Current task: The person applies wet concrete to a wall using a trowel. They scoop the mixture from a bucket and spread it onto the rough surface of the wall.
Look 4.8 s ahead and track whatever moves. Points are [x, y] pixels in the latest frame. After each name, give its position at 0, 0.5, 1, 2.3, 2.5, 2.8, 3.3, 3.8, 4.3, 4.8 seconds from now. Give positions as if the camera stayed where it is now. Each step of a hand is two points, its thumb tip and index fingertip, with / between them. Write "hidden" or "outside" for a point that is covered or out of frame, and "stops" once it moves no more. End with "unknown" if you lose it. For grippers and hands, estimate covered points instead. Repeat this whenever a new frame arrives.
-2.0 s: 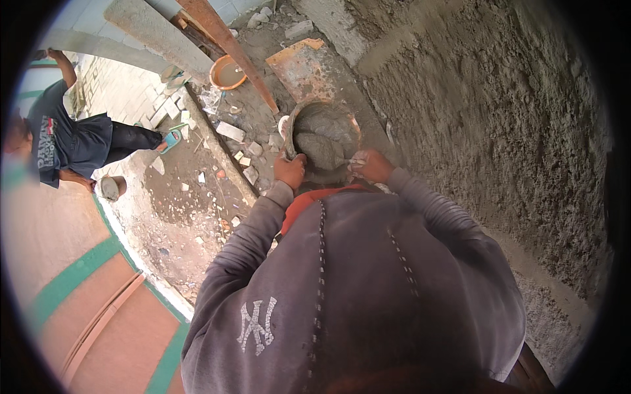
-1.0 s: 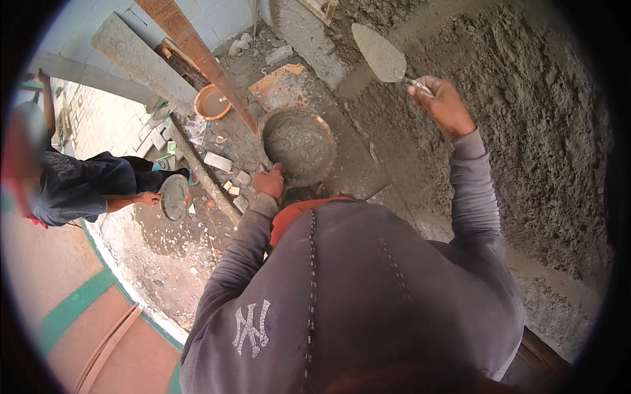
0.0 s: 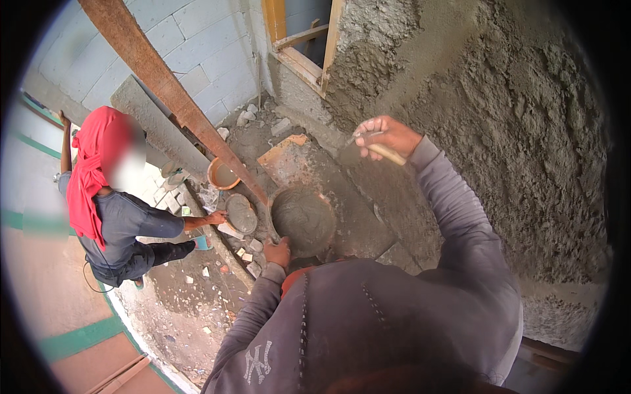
steel trowel with wooden handle: [347, 146] [357, 81] [393, 92] [341, 219] [331, 239] [325, 215] [387, 94] [388, 111] [366, 118] [413, 119]
bucket of wet concrete: [302, 221] [291, 213] [296, 210] [324, 228] [325, 228] [308, 225] [291, 223] [297, 215] [303, 215] [306, 218]
left hand: [288, 240]/[277, 235] [274, 234]/[268, 228] [279, 232]/[277, 233] [313, 247]/[305, 238] [313, 250]/[302, 240] [293, 245]/[288, 242] [279, 243]/[277, 243] [282, 236]/[274, 234] [287, 234]/[281, 229] [294, 241]/[291, 240]
right hand: [360, 142]/[358, 142] [370, 89]/[371, 94] [406, 112]/[410, 114] [353, 230]/[355, 223] [348, 246]/[349, 240] [352, 224]/[352, 214] [400, 112]/[400, 116] [400, 126]/[403, 129] [395, 117]/[390, 112] [432, 149]/[430, 153]

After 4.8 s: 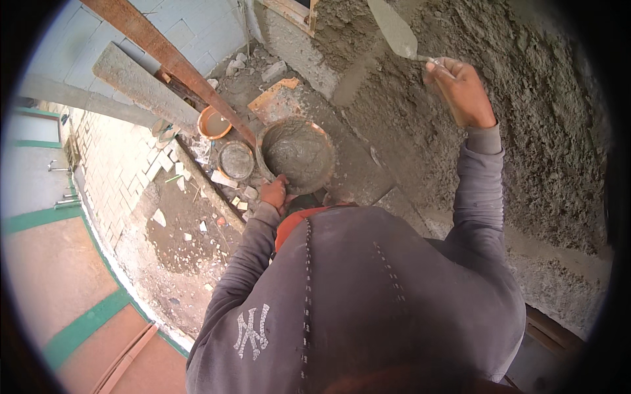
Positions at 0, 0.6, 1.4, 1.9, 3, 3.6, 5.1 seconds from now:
steel trowel with wooden handle: [404, 41] [328, 187] outside [331, 115] outside [333, 116] [331, 23]
bucket of wet concrete: [296, 155] [325, 165] [277, 158] [292, 130] [285, 137] [303, 122] [280, 134]
left hand: [284, 180]/[282, 179] [307, 184]/[300, 163] [261, 175]/[262, 175] [270, 141]/[269, 125] [263, 146]/[265, 141] [280, 132]/[277, 110] [260, 145]/[260, 132]
right hand: [427, 72]/[425, 78] [341, 197]/[344, 192] outside [354, 133]/[359, 126] outside [352, 146]/[354, 139] [346, 33]/[356, 35]

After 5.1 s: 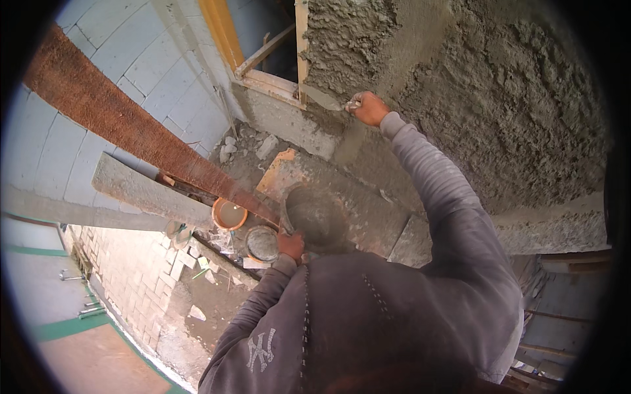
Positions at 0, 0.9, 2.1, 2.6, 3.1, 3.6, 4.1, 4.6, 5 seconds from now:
steel trowel with wooden handle: [330, 101] [397, 41] [373, 194] [369, 209] [344, 76] [311, 82] [340, 70] [340, 64] [340, 39]
bucket of wet concrete: [314, 217] [315, 222] [358, 211] [352, 214] [326, 213] [317, 213] [315, 216] [320, 216] [313, 217]
left hand: [301, 232]/[294, 220] [300, 239]/[295, 226] [344, 230]/[331, 210] [342, 235]/[332, 224] [314, 230]/[307, 224] [305, 227]/[299, 221] [299, 231]/[290, 224] [301, 229]/[298, 226] [298, 234]/[287, 227]
right hand: [348, 109]/[355, 107] [426, 58]/[431, 52] [393, 211]/[393, 201] [395, 214]/[394, 207] [366, 74]/[365, 78] [330, 91]/[334, 90] [359, 83]/[364, 82] [377, 76]/[378, 67] [360, 45]/[359, 51]

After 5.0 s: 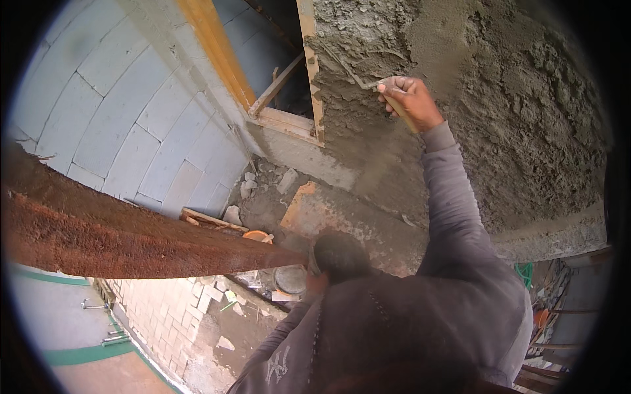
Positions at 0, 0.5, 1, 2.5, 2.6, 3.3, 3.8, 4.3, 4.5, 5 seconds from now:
steel trowel with wooden handle: [358, 81] [334, 95] [396, 87] [406, 262] [406, 261] [364, 128] [333, 135] [382, 131] [404, 133] [391, 117]
bucket of wet concrete: [339, 254] [336, 261] [342, 251] [397, 259] [395, 260] [345, 269] [337, 259] [337, 258] [340, 262] [344, 256]
left hand: [325, 271]/[314, 264] [322, 277]/[309, 268] [325, 268]/[321, 265] [387, 279]/[373, 264] [385, 280]/[372, 266] [334, 292]/[322, 282] [324, 278]/[316, 269] [323, 275]/[319, 268] stops
right hand: [379, 88]/[378, 92] [356, 108]/[360, 106] [423, 105]/[429, 99] [427, 266]/[425, 260] [427, 266]/[426, 260] [378, 128]/[378, 131] [352, 148]/[354, 144] [399, 149]/[402, 145] [423, 151]/[428, 146] [413, 134]/[416, 129]

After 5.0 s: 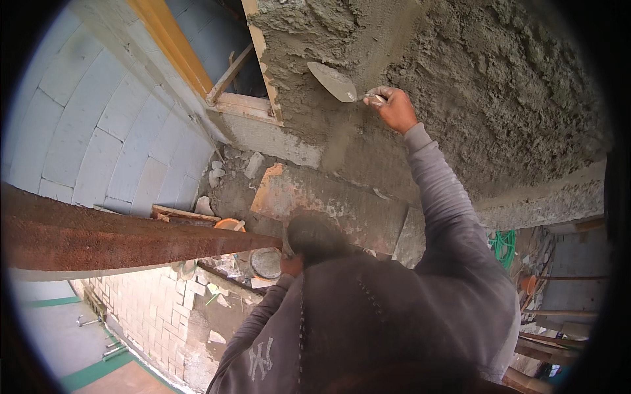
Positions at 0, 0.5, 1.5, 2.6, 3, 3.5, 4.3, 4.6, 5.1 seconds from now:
steel trowel with wooden handle: [341, 87] [353, 86] [341, 104] [368, 176] [368, 236] [359, 235] [349, 152] [343, 217] [322, 221]
bucket of wet concrete: [314, 235] [314, 235] [326, 256] [327, 241] [364, 225] [349, 245] [317, 264] [320, 232] [309, 218]
left hand: [300, 258]/[295, 249] [297, 255]/[294, 246] [311, 276]/[318, 275] [321, 261]/[310, 250] [353, 248]/[338, 229] [344, 267]/[330, 257] [310, 283]/[301, 275] [310, 251]/[299, 240] [303, 239]/[294, 229]
right hand: [367, 101]/[371, 97] [385, 109]/[389, 96] [362, 120]/[364, 118] [390, 195]/[389, 193] [384, 241]/[386, 235] [384, 240]/[383, 231] [368, 164]/[369, 162] [361, 222]/[362, 214] [344, 232]/[344, 223]

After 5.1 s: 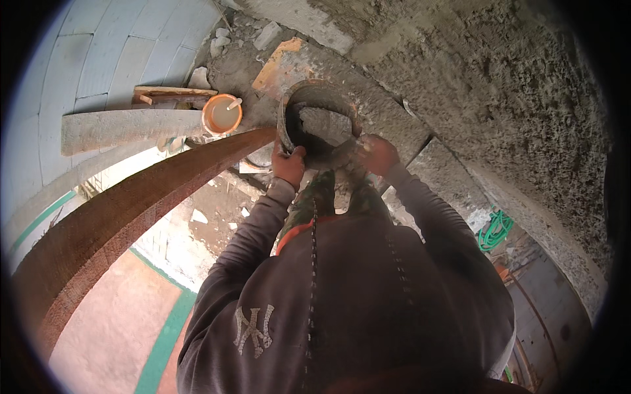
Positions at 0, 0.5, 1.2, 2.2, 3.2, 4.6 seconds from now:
steel trowel with wooden handle: [334, 129] [346, 73] [362, 35] [395, 148] [383, 68] [350, 89]
bucket of wet concrete: [318, 122] [313, 162] [320, 152] [370, 170] [313, 160] [311, 155]
left hand: [303, 149]/[294, 131] [298, 184]/[289, 169] [308, 180]/[298, 164] [352, 194]/[333, 169] [293, 184]/[285, 169] [290, 171]/[287, 160]
right hand: [357, 152]/[361, 140] [358, 75]/[358, 72] [377, 52]/[382, 50] [422, 170]/[424, 162] [401, 74]/[401, 73] [391, 85]/[388, 75]

